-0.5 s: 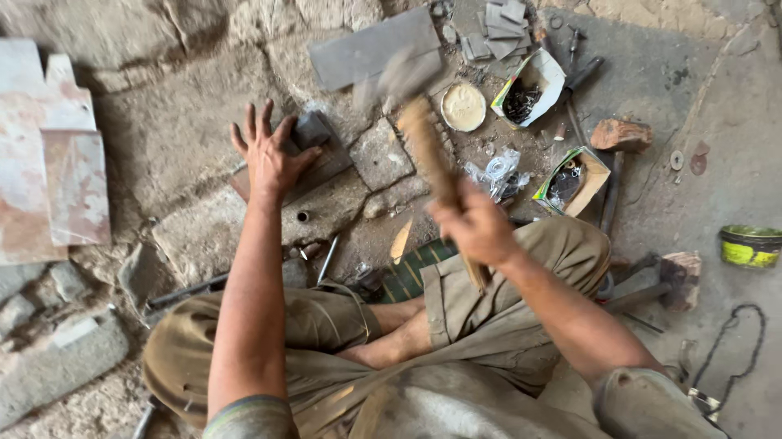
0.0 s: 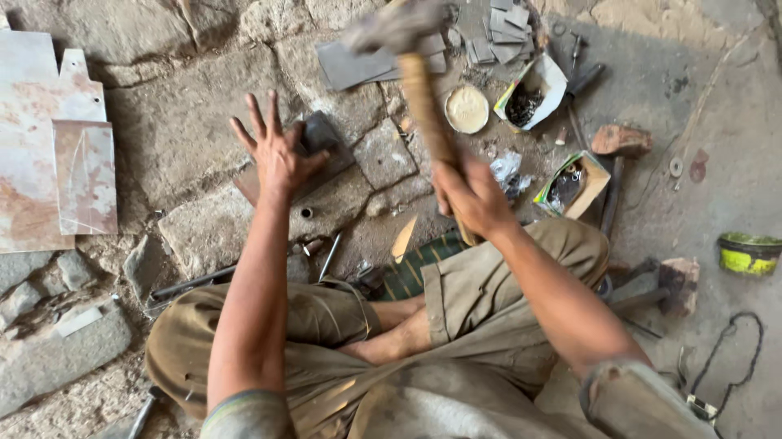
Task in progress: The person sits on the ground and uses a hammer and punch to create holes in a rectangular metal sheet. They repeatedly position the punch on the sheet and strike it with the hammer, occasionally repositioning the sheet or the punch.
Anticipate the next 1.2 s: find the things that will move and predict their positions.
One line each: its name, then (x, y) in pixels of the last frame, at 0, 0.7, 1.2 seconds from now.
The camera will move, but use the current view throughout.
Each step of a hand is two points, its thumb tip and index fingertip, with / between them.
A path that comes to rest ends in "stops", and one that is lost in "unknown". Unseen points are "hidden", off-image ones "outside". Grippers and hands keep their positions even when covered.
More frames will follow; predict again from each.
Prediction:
wooden-handled metal hammer: (418, 88) (521, 119) (485, 113)
right hand: (439, 173)/(434, 171) (460, 210)/(450, 203) (454, 203)/(444, 195)

